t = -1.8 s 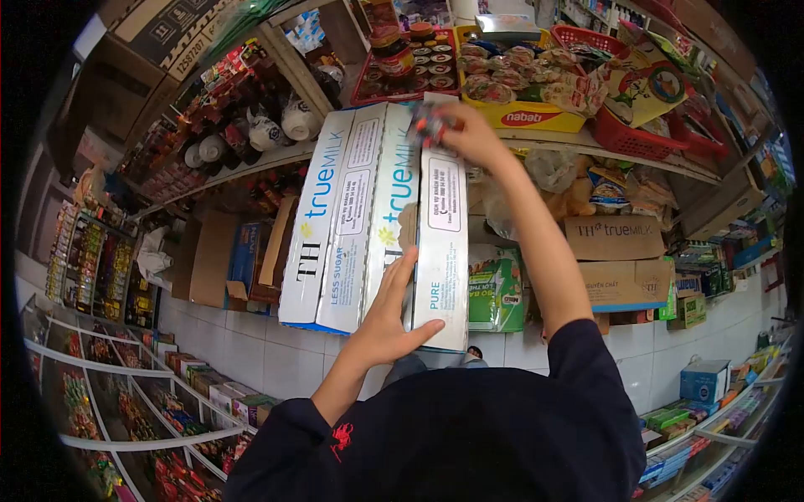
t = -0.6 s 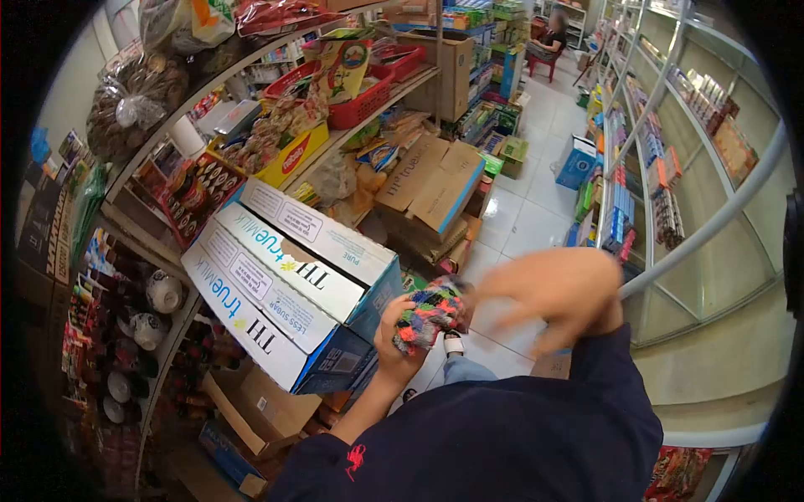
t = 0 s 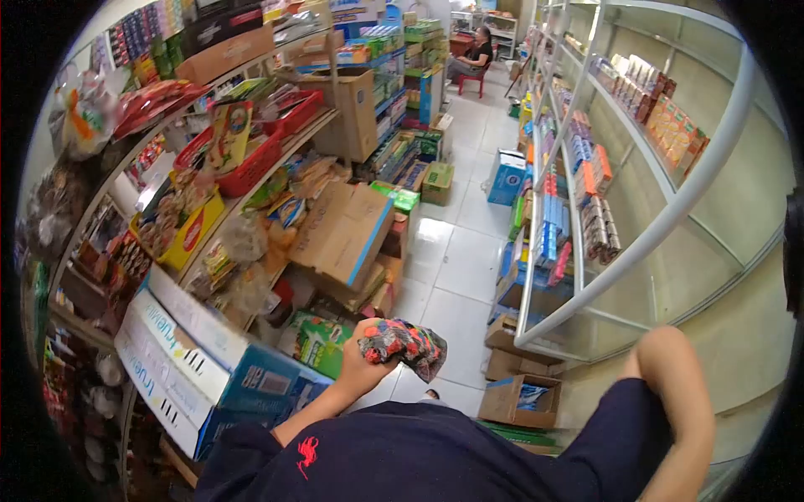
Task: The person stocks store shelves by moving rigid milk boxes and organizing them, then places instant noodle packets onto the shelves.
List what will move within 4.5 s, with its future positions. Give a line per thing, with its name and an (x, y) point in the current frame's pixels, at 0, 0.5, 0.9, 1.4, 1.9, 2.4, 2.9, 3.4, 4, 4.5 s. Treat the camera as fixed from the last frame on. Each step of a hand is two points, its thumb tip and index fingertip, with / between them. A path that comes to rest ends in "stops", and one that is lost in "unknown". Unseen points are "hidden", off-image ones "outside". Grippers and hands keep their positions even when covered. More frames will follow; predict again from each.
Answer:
multicolored knitted cleaning cloth: (402, 345) (587, 244) hidden hidden hidden hidden (764, 179) (711, 195) (676, 253) (717, 296)
left hand: (400, 355)/(384, 323) (585, 256)/(594, 231) (665, 224)/(666, 167) (677, 235)/(678, 182) (667, 238)/(663, 183) (676, 232)/(666, 180) (672, 232)/(668, 176) (678, 227)/(665, 180) (654, 234)/(647, 225) (644, 224)/(642, 232)
right hand: outside (590, 284)/(587, 241) unknown

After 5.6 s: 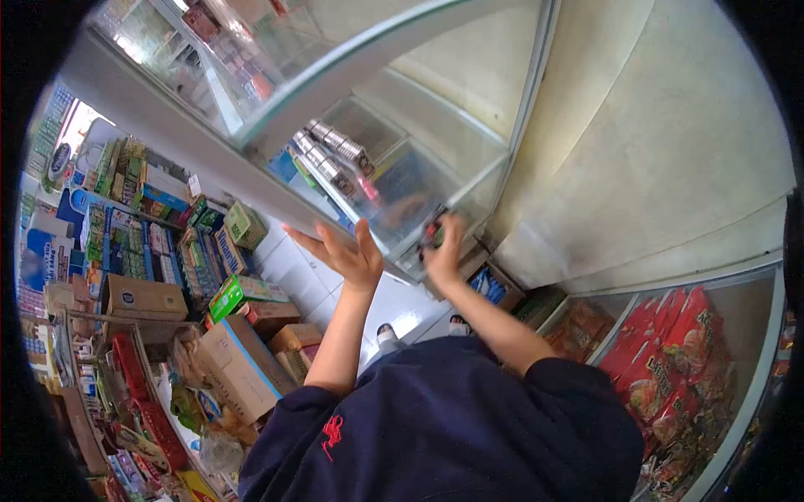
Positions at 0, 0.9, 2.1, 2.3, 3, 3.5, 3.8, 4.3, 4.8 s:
multicolored knitted cleaning cloth: (433, 233) (405, 279) hidden hidden hidden hidden hidden hidden (765, 346)
left hand: (360, 220)/(317, 222) (382, 311)/(368, 283) unknown
right hand: (427, 243)/(439, 219) (394, 295)/(408, 269) (595, 485)/(609, 489) (598, 476)/(609, 481) (594, 476)/(608, 476) (594, 477)/(608, 478) (603, 482)/(620, 486) (574, 490)/outside (580, 485)/outside

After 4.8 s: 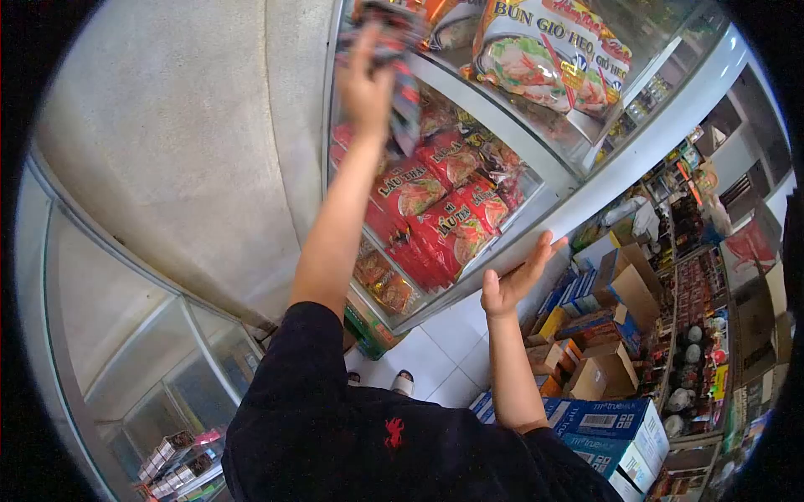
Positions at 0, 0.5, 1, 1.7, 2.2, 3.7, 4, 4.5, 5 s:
multicolored knitted cleaning cloth: (392, 63) (479, 232) (340, 151) (422, 288) (319, 228) outside (603, 491) (598, 493) (599, 500)
left hand: (392, 59)/(373, 28) (464, 234)/(463, 211) (358, 158)/(343, 141) (416, 291)/(419, 278) (326, 224)/(316, 206) (637, 451)/(637, 453) (615, 484)/(620, 485) (596, 496)/(613, 490) (599, 493)/(612, 489)

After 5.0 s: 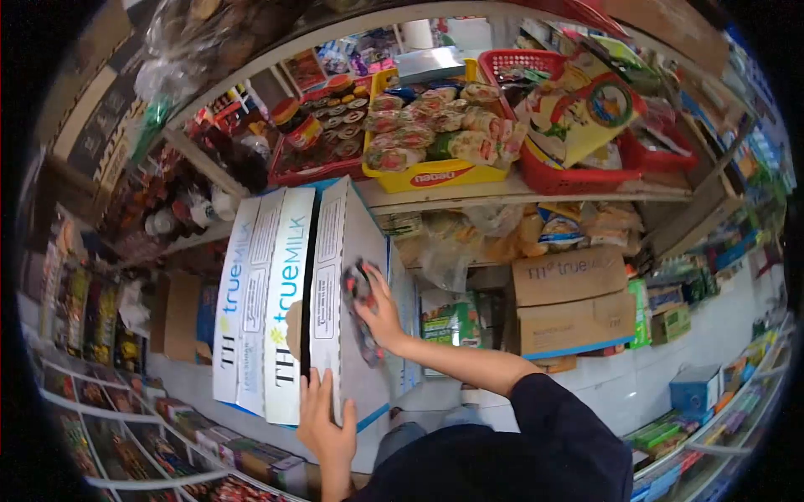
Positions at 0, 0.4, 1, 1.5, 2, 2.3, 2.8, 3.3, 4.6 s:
multicolored knitted cleaning cloth: (362, 301) (385, 257) (307, 309) (265, 460) (275, 471) (255, 481) (228, 496) (191, 438) (180, 333)
left hand: (349, 403)/(327, 374) (342, 402)/(326, 377) (339, 409)/(275, 378) (279, 459)/(241, 455) (285, 476)/(250, 471) (260, 486)/(235, 479) (219, 498)/(214, 491) (180, 438)/(178, 429) (173, 328)/(177, 315)
right hand: (355, 301)/(364, 271) (375, 242)/(380, 236) (309, 312)/(290, 291) (601, 478)/(585, 492) outside outside unknown

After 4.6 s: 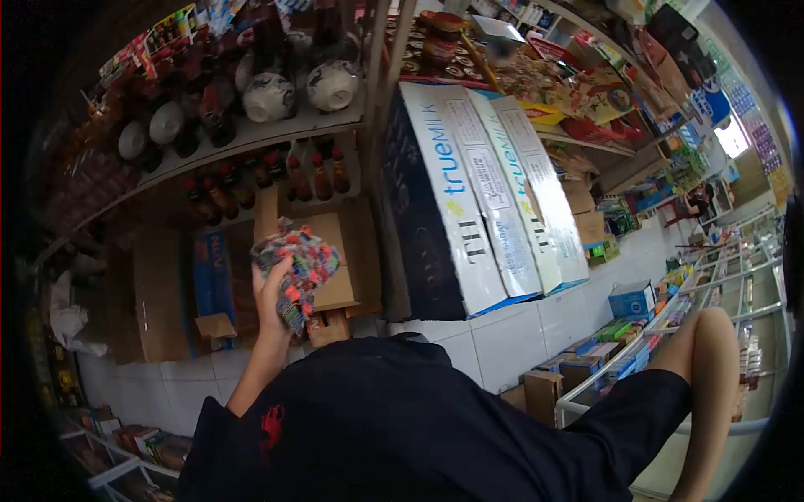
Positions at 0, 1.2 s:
multicolored knitted cleaning cloth: (298, 266) (406, 274)
left hand: (286, 258)/(277, 238) (418, 276)/(414, 252)
right hand: (645, 449)/(644, 424) (465, 258)/(473, 230)

